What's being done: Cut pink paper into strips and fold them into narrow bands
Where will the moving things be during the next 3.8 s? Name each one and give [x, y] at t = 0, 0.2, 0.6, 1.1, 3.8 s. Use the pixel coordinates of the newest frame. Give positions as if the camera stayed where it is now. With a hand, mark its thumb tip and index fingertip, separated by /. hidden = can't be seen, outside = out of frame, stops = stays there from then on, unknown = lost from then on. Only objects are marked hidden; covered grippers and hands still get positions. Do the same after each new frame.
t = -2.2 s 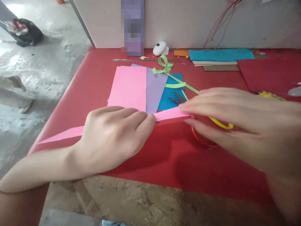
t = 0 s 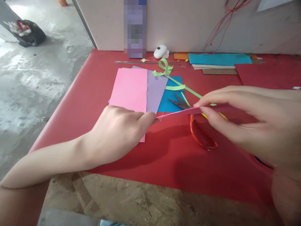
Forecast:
folded pink paper strip: [200, 110] [234, 109] [240, 120] [217, 122] [195, 111]
left hand: [146, 117]/[139, 128] [149, 125]/[143, 139] [151, 131]/[148, 146] [144, 125]/[143, 141] [140, 123]/[143, 133]
right hand: [203, 103]/[203, 110] [177, 122]/[176, 127] [180, 129]/[176, 141] [196, 114]/[201, 122] [203, 104]/[204, 106]

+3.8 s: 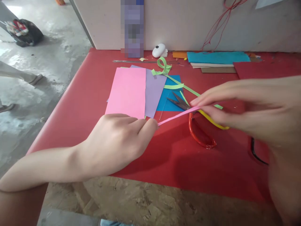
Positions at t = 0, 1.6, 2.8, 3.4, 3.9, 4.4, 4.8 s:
folded pink paper strip: [193, 110] [183, 95] [165, 123] [158, 113] [154, 112] [157, 123] [160, 132]
left hand: [139, 122]/[141, 132] [138, 119]/[140, 122] [143, 124]/[143, 134] [132, 112]/[128, 126] [127, 112]/[130, 123] [134, 125]/[134, 136] [145, 131]/[143, 145]

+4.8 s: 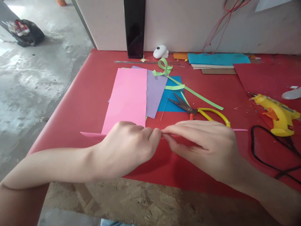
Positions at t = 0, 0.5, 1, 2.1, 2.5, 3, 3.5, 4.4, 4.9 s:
folded pink paper strip: [162, 132] [153, 113] [156, 123] [152, 112] [148, 104] [226, 70] [191, 106] [193, 117] [191, 108]
right hand: [171, 131]/[166, 143] [222, 86]/[217, 89] [201, 101]/[193, 101] [208, 88]/[204, 94] [234, 76]/[228, 72] unknown

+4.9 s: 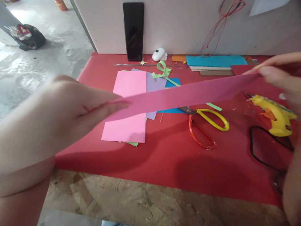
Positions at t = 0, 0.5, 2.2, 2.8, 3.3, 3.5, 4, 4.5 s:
folded pink paper strip: [189, 109] [187, 101] hidden [161, 102] [156, 121] [156, 118] [145, 123] [135, 126]

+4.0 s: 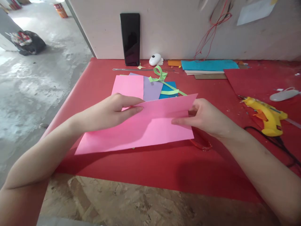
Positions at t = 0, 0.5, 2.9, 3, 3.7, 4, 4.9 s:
folded pink paper strip: [141, 126] [131, 129] [193, 98] [202, 98] [177, 97] [180, 103] [182, 111]
left hand: [143, 108]/[143, 114] [166, 141]/[170, 104] [196, 138]/[217, 65] [199, 138]/[211, 62] [176, 98]/[186, 94] [177, 119]/[180, 87] [151, 110]/[132, 120]
right hand: [171, 125]/[167, 112] [168, 125]/[160, 114] [199, 97]/[175, 110] [207, 98]/[176, 111] [210, 112]/[211, 96] [229, 101]/[220, 102] [226, 102]/[213, 107]

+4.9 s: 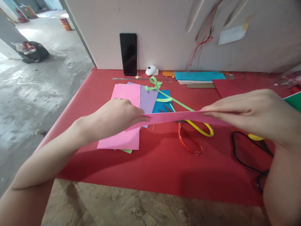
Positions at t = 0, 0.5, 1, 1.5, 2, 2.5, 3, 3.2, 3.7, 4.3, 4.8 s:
folded pink paper strip: [172, 117] [182, 125] [171, 135] [158, 122] [146, 126] [148, 133] [148, 135] [145, 134] [136, 124] [143, 128] [140, 127]
left hand: [146, 117]/[128, 126] [147, 116]/[134, 130] [150, 130]/[144, 136] [137, 114]/[121, 122] [146, 119]/[138, 124] [155, 126]/[139, 132] [144, 129]/[143, 138] [142, 126]/[138, 137] [141, 118]/[126, 130] [136, 126]/[133, 136] [135, 127]/[132, 137]
right hand: [208, 110]/[199, 114] [195, 113]/[191, 116] [170, 126]/[164, 135] [207, 109]/[205, 111] [187, 111]/[188, 117] [164, 122]/[161, 127] [161, 130]/[160, 138] [164, 125]/[163, 134] [182, 109]/[179, 113] [167, 119]/[167, 125] [168, 116]/[167, 125]

